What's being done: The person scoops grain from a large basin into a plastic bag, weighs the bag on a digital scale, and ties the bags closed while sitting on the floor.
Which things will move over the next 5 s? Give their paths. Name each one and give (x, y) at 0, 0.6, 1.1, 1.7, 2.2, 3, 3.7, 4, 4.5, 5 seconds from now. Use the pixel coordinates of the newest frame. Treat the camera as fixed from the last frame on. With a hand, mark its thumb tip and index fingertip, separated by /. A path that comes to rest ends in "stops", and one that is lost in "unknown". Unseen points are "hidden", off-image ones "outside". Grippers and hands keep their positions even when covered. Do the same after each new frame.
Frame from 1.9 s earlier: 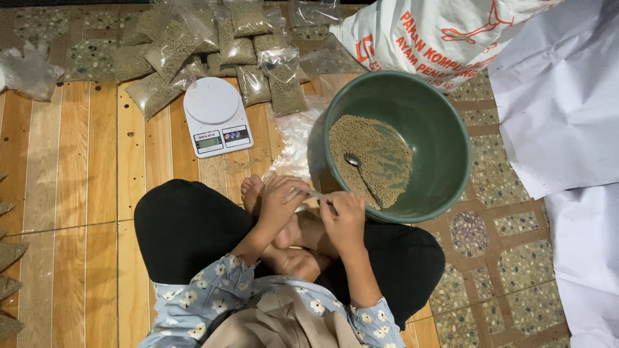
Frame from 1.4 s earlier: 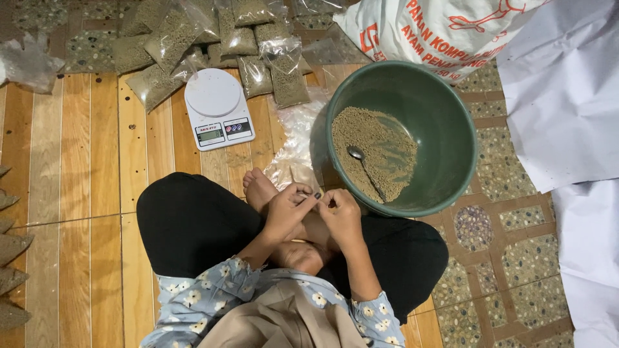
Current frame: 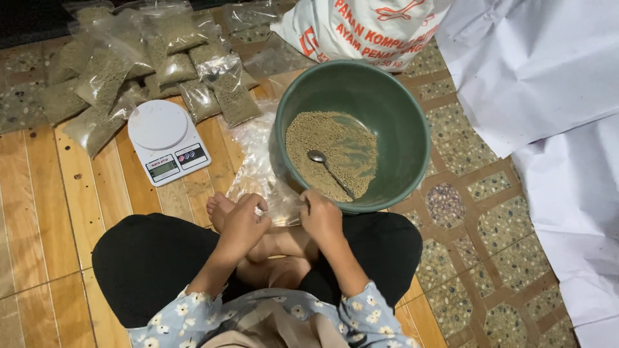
clear plastic zip bag: (282, 207) (286, 205) (276, 202) (258, 184) (303, 143) (352, 140) (354, 164) (350, 154) (337, 146) (331, 137)
metal spoon: (329, 171) (327, 167) (349, 140) (330, 151) (348, 161) (396, 166) (365, 160) (356, 151) (376, 147) (357, 181)
left hand: (267, 221)/(264, 213) (271, 211)/(274, 197) (260, 206)/(263, 193) (239, 189)/(244, 172) (288, 136)/(295, 121) (338, 138)/(342, 129) (347, 152)/(352, 143) (341, 148)/(346, 139) (325, 136)/(331, 126) (321, 122)/(328, 111)
right hand: (303, 207)/(303, 199) (342, 176)/(343, 179) (362, 150)/(363, 155) (336, 150)/(335, 153) (366, 167)/(360, 165) (431, 180)/(416, 170) (383, 165)/(381, 164) (371, 162)/(372, 163) (398, 170)/(394, 155) (369, 185)/(369, 188)

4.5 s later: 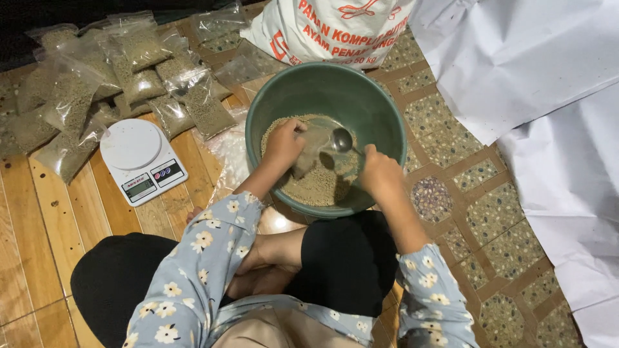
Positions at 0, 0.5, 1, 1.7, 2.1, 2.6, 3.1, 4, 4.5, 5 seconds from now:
clear plastic zip bag: (311, 150) (303, 142) (298, 133) (313, 151) (320, 160) (323, 164) (313, 162) (287, 152) (295, 155) (300, 157)
metal spoon: (352, 148) (339, 183) (309, 171) (358, 174) (362, 168) (335, 161) (326, 154) (339, 187) (323, 175) (345, 164)
left hand: (299, 141)/(304, 131) (291, 128)/(297, 116) (284, 122)/(292, 112) (298, 140)/(302, 131) (309, 155)/(314, 146) (313, 154)/(316, 145) (300, 152)/(304, 142) (270, 143)/(271, 136) (277, 150)/(279, 139) (286, 153)/(290, 142)
right hand: (374, 170)/(370, 154) (351, 186)/(351, 189) (323, 171)/(320, 174) (388, 187)/(377, 180) (399, 180)/(383, 172) (356, 167)/(348, 162) (343, 165)/(338, 162) (350, 183)/(348, 187) (334, 173)/(334, 176) (370, 171)/(362, 171)

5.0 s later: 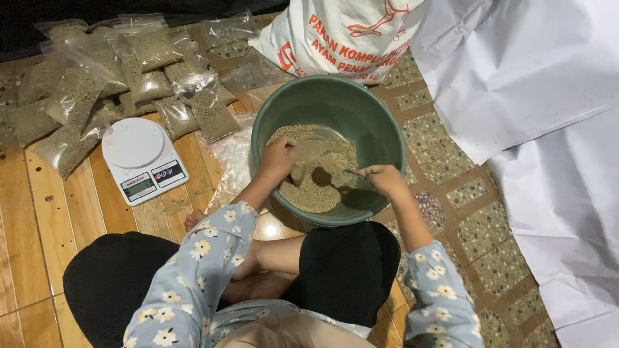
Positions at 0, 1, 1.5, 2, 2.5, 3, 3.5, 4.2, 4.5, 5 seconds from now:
metal spoon: (347, 170) (314, 159) (345, 143) (347, 152) (316, 167) (339, 158) (344, 161) (308, 162) (315, 156) (358, 181)
left hand: (292, 156)/(295, 145) (299, 158)/(300, 142) (294, 160)/(289, 148) (285, 160)/(284, 162) (285, 162)/(284, 165) (288, 153)/(287, 161) (292, 154)/(290, 160) (291, 153)/(291, 159) (287, 152)/(287, 159) (291, 137)/(288, 145)
right hand: (372, 178)/(364, 178) (331, 165)/(329, 166) (369, 169)/(363, 155) (354, 166)/(356, 160) (323, 166)/(318, 166) (360, 168)/(352, 162) (375, 168)/(361, 162) (324, 172)/(323, 173) (336, 170)/(329, 166) (376, 187)/(372, 185)

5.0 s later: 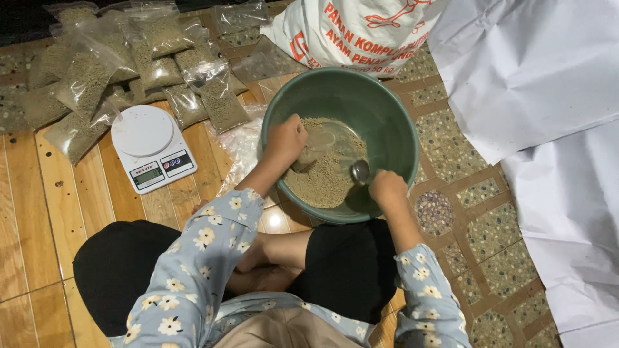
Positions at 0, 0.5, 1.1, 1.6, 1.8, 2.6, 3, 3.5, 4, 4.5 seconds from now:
clear plastic zip bag: (312, 148) (312, 138) (327, 140) (324, 161) (323, 161) (322, 161) (321, 161) (319, 160) (318, 161) (318, 165)
metal spoon: (366, 177) (326, 181) (344, 168) (378, 166) (374, 163) (331, 161) (328, 167) (324, 167) (323, 168) (364, 157)
left hand: (300, 129)/(297, 137) (296, 120)/(297, 125) (313, 120)/(314, 124) (304, 148)/(305, 152) (306, 148)/(305, 154) (312, 150)/(309, 157) (306, 146)/(304, 153) (303, 145)/(302, 151) (302, 144)/(301, 152) (305, 158)/(303, 149)
right hand: (383, 184)/(379, 182) (337, 180)/(336, 185) (363, 180)/(355, 174) (406, 184)/(394, 174) (403, 179)/(390, 170) (345, 170)/(342, 166) (345, 172)/(344, 174) (338, 170)/(339, 172) (343, 171)/(338, 169) (376, 175)/(373, 161)

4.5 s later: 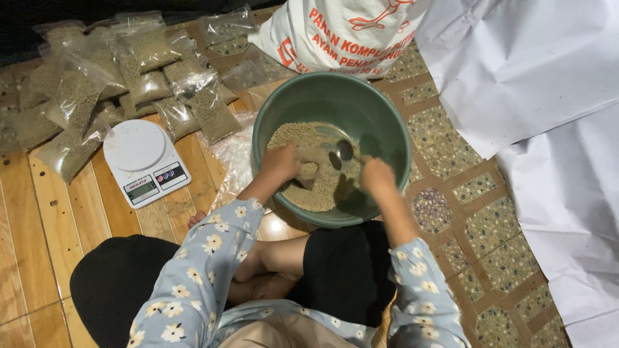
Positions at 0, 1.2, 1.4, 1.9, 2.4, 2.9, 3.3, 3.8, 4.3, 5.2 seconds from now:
metal spoon: (354, 158) (320, 148) (334, 144) (340, 156) (331, 164) (322, 153) (347, 154) (311, 136) (321, 163) (346, 151)
left hand: (294, 162)/(292, 153) (295, 171)/(289, 157) (294, 169)/(291, 156) (298, 159)/(295, 148) (297, 162)/(295, 149) (300, 160)/(294, 148) (293, 176)/(293, 161) (292, 175)/(292, 162) (289, 173)/(292, 158) (300, 159)/(297, 148)
right hand: (367, 175)/(363, 161) (336, 155)/(332, 152) (357, 152)/(347, 147) (374, 163)/(361, 155) (356, 171)/(345, 165) (348, 173)/(341, 169) (359, 166)/(357, 158) (326, 152)/(321, 144) (326, 162)/(324, 159) (379, 159)/(364, 150)

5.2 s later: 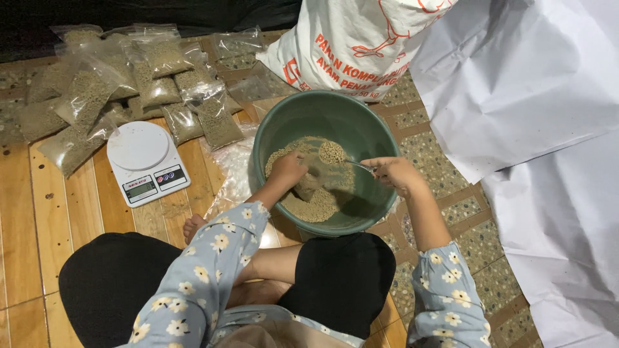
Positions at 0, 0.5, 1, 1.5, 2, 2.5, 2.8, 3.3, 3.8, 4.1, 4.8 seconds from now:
clear plastic zip bag: (309, 180) (311, 178) (312, 176) (311, 178) (310, 176) (309, 179) (307, 180) (309, 173) (321, 168) (320, 179) (321, 182)
metal spoon: (350, 161) (337, 168) (322, 174) (320, 180) (324, 172) (334, 200) (333, 203) (333, 209) stops
left hand: (304, 168)/(302, 158) (306, 167)/(303, 157) (305, 168)/(302, 157) (302, 168)/(300, 157) (301, 167)/(297, 156) (298, 168)/(298, 157) (300, 170)/(295, 164) (295, 142)/(288, 139) (294, 159)/(317, 165) (302, 175)/(311, 173) (307, 184)/(316, 181)
right hand: (380, 172)/(366, 163) (359, 181)/(347, 172) (336, 183)/(331, 180) (335, 185)/(331, 187) (343, 179)/(336, 181) (348, 212)/(348, 212) (318, 191)/(316, 171) (336, 170)/(330, 172) (340, 175)/(342, 180) (333, 154)/(350, 162) (336, 149)/(336, 160)

